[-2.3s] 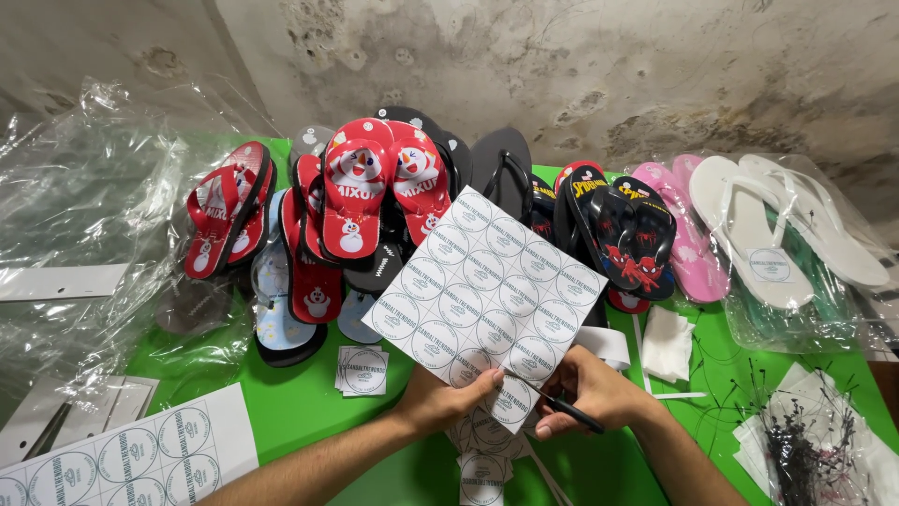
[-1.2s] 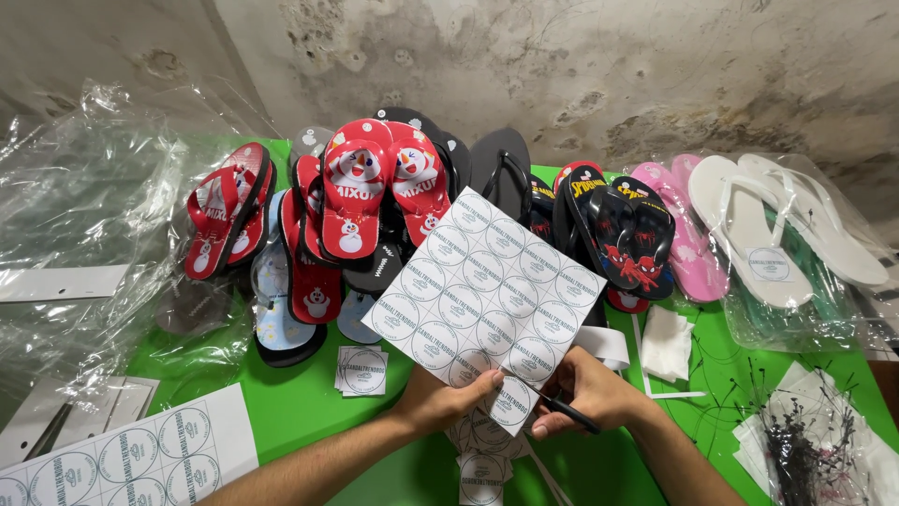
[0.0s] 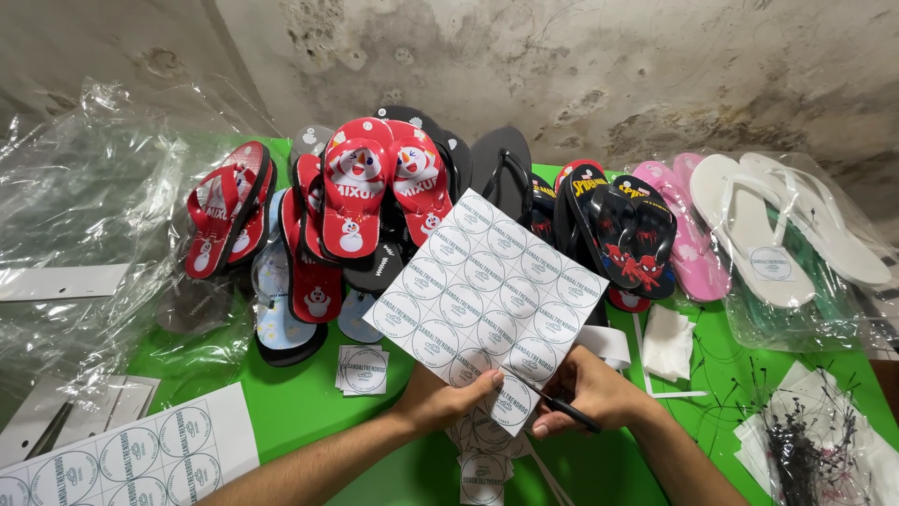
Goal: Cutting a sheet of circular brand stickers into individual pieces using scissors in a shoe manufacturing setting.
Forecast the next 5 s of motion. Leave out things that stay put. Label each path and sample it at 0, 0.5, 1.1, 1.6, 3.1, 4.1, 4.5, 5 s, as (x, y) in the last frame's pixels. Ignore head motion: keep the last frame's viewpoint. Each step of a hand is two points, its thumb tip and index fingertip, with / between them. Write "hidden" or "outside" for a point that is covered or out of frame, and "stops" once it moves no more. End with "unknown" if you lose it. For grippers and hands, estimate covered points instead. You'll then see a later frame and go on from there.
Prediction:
white sheet of circular stickers: (486, 292) (486, 294) (487, 294) (482, 295) (499, 298) stops
left hand: (478, 353)/(512, 356) (465, 346)/(510, 357) (459, 366)/(502, 369) (480, 356)/(507, 343) (500, 374)/(499, 392) stops
right hand: (532, 433)/(526, 393) (532, 433)/(524, 389) (532, 432)/(521, 387) (538, 435)/(524, 389) (525, 430)/(517, 410) (525, 424)/(512, 394) (524, 425)/(520, 404) (521, 425)/(521, 401)

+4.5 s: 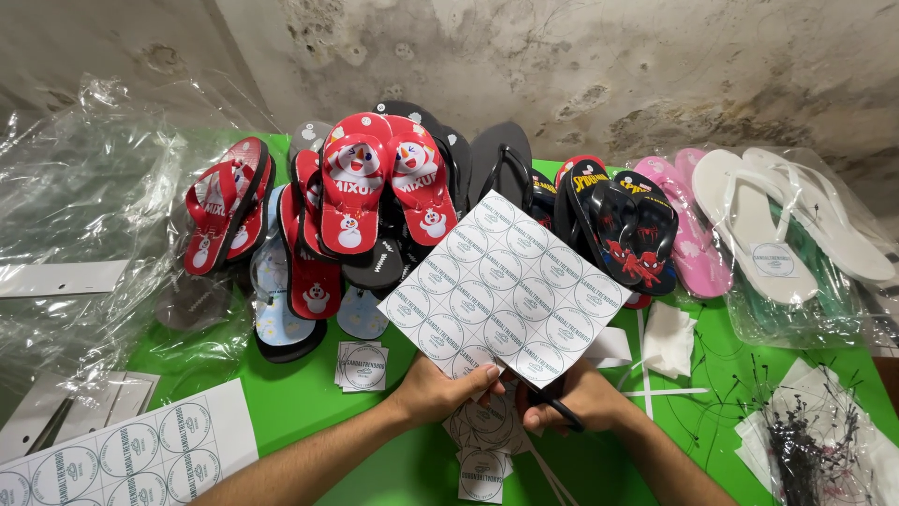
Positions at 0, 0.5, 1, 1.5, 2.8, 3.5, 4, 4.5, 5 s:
white sheet of circular stickers: (503, 291) (504, 291) (502, 289) (501, 290) (518, 300) stops
left hand: (497, 369)/(496, 385) (498, 368)/(496, 386) (493, 366)/(492, 370) (488, 359)/(480, 378) (494, 365)/(481, 385) (496, 366)/(481, 389) (486, 351)/(460, 374) (489, 358)/(467, 376) (490, 359)/(482, 370)
right hand: (523, 423)/(520, 401) (520, 423)/(520, 399) (521, 419)/(515, 376) (522, 420)/(517, 371) (511, 423)/(521, 420) stops

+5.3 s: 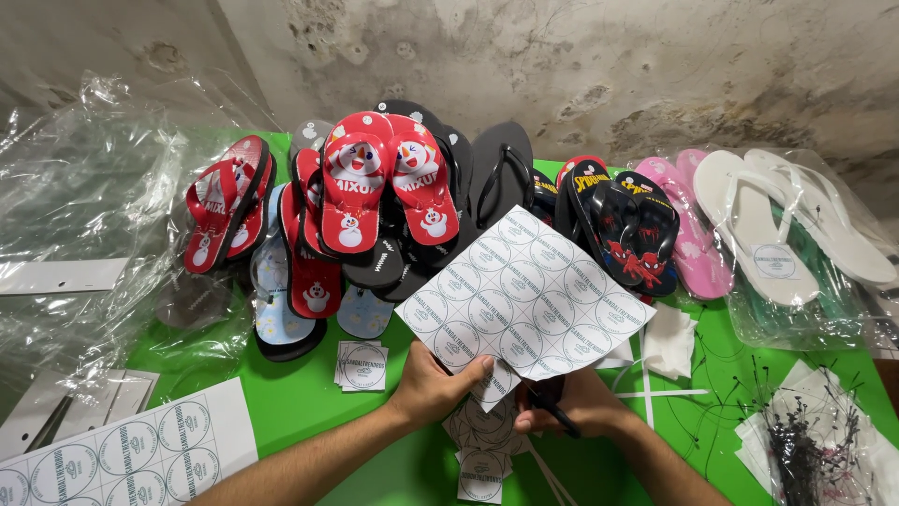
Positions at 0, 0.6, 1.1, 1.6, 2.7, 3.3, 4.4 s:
left hand: (491, 358)/(486, 366) (490, 359)/(489, 357) (489, 360)/(487, 360) (491, 360)/(491, 349) stops

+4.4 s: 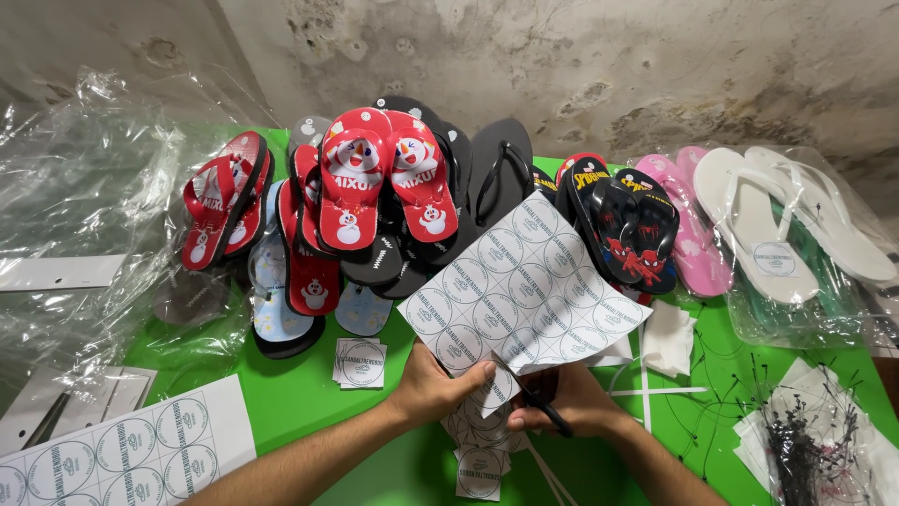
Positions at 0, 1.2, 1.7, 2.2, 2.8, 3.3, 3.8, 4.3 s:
white sheet of circular stickers: (520, 292) (504, 287) (454, 259) (456, 257) (457, 263) (457, 267) (468, 271) (468, 272)
black-handled scissors: (530, 395) (543, 394) (546, 365) (545, 380) (527, 392) stops
left hand: (492, 364)/(494, 343) (464, 332)/(466, 350) (460, 336)/(474, 330) (470, 336)/(481, 358) (479, 337)/(477, 314) (487, 347)/(480, 378) (491, 351)/(486, 380) (493, 351)/(487, 382)
right hand: (506, 422)/(522, 403) (517, 422)/(527, 408) (519, 381)/(542, 350) (524, 400)/(533, 373) (512, 414)/(495, 341) (509, 417)/(504, 381) (505, 404)/(502, 380) (503, 404)/(501, 381)

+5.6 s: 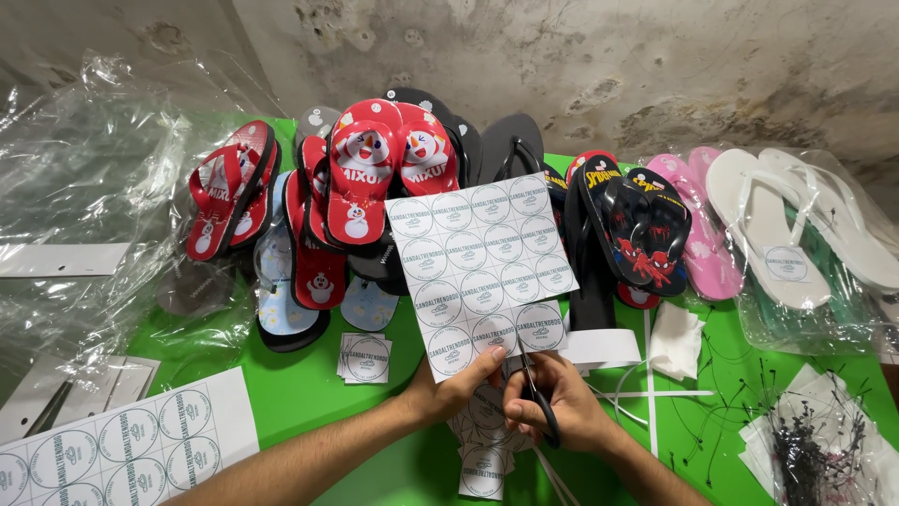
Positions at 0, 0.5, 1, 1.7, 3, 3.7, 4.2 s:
left hand: (503, 350)/(493, 385) (503, 351)/(492, 386) (491, 364)/(501, 335) (494, 338)/(495, 329) (494, 340)/(494, 335) stops
right hand: (505, 410)/(518, 385) (506, 409)/(520, 380) (511, 403)/(523, 375) (514, 400)/(520, 375) (511, 397)/(511, 370) (512, 396)/(512, 363) (514, 397)/(505, 375)

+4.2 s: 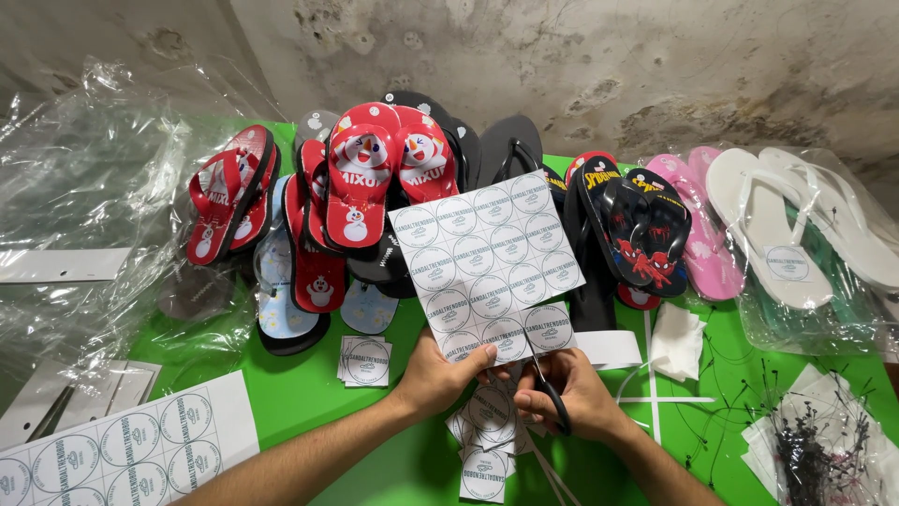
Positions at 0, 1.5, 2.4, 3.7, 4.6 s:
right hand: (513, 400)/(505, 377) (513, 396)/(510, 384) (512, 395)/(511, 384) (513, 392)/(511, 388) (529, 403)/(531, 421)

